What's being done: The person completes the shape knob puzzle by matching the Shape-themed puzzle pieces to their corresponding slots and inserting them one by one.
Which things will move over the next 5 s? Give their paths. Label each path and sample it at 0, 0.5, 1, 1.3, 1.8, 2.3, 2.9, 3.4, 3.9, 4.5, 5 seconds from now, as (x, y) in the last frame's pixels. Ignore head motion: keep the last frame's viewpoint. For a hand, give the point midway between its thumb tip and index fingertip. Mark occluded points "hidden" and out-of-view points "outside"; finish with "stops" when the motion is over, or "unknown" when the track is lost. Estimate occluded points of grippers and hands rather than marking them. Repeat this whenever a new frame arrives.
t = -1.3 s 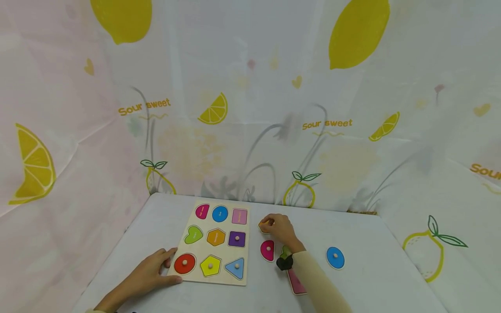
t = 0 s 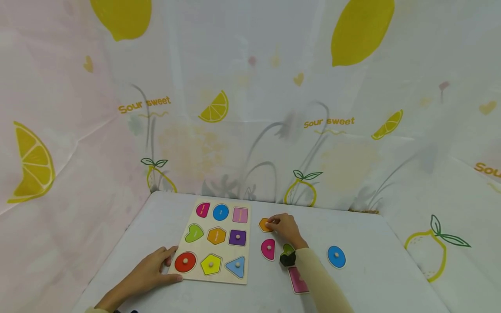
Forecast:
orange hexagon puzzle piece: (267, 225) (267, 225) (267, 225) (265, 226) (259, 226) (249, 229) (235, 232) (225, 233) (221, 234) (217, 235) (216, 236)
right hand: (262, 225) (262, 225) (264, 225) (262, 227) (255, 227) (245, 229) (232, 233) (221, 233) (217, 234) (213, 235) (211, 237)

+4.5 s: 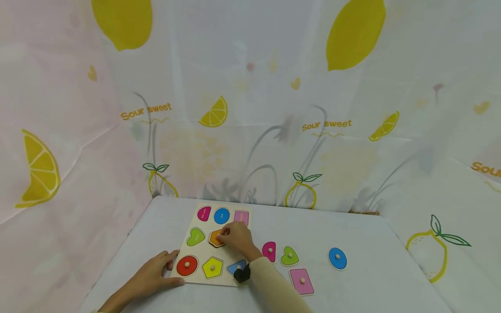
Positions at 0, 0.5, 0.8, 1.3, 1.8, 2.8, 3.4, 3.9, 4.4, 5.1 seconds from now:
green heart puzzle piece: (290, 256) (290, 256) (290, 256) (290, 256) (290, 256) (288, 255) (278, 247) (267, 242) (251, 239) (222, 236)
right hand: (214, 238) (212, 240) (216, 237) (249, 244) (277, 254) (286, 256) (275, 247) (263, 243) (248, 239) (218, 236)

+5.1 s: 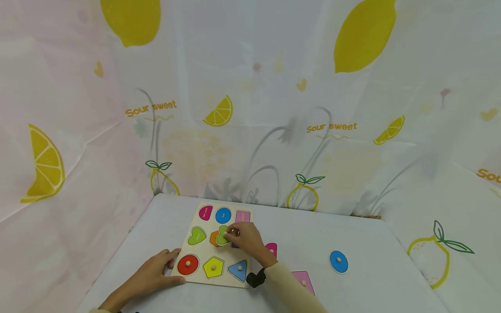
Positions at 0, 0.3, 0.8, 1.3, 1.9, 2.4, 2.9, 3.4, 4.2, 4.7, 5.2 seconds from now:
green heart puzzle piece: (224, 236) (212, 234) (206, 234) (197, 235) stops
pink rectangle puzzle piece: (303, 282) (303, 282) (303, 282) (303, 282) (303, 282) (303, 282) (303, 282) (303, 282) (302, 284) (303, 279) (299, 272)
right hand: (220, 235) (208, 234) (202, 234) (192, 235) (192, 236) (199, 235) (235, 251) (281, 270) (299, 286) (299, 281) (296, 273)

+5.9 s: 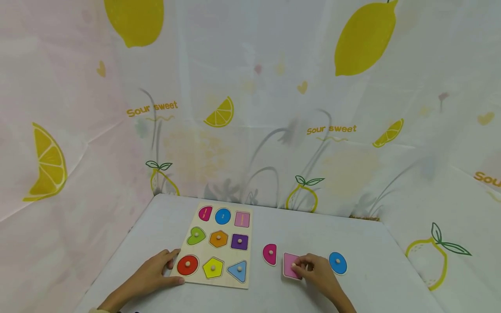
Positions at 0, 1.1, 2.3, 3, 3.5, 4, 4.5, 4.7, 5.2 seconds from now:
pink rectangle puzzle piece: (293, 266) (281, 254) (263, 236) (252, 226) (247, 223) (243, 220) stops
right hand: (288, 267) (277, 255) (258, 238) (248, 228) (242, 224) (239, 222) stops

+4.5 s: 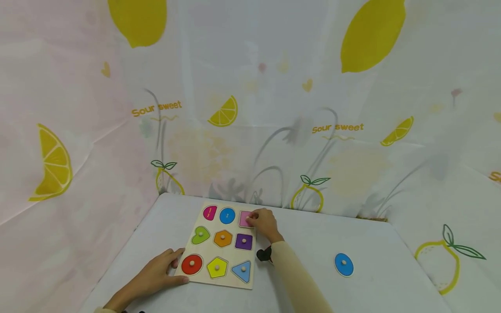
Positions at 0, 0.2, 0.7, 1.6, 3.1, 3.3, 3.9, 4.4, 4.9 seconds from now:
right hand: (243, 220) (243, 220) (243, 219) (262, 223) (338, 264) (341, 266) (341, 265) (340, 264) (339, 262)

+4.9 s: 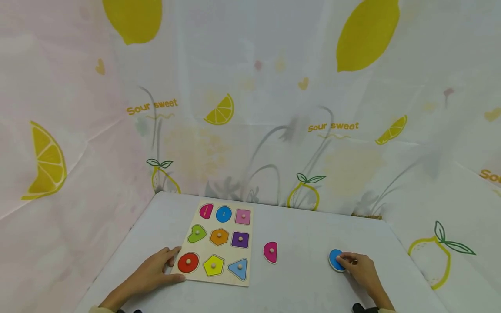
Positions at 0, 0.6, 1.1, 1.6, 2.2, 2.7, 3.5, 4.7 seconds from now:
blue oval puzzle piece: (338, 260) (330, 256) (322, 253) (313, 248) (302, 244) (294, 240) (278, 236) (251, 226)
right hand: (335, 258) (328, 255) (320, 251) (311, 247) (299, 242) (291, 240) (275, 236) (246, 226)

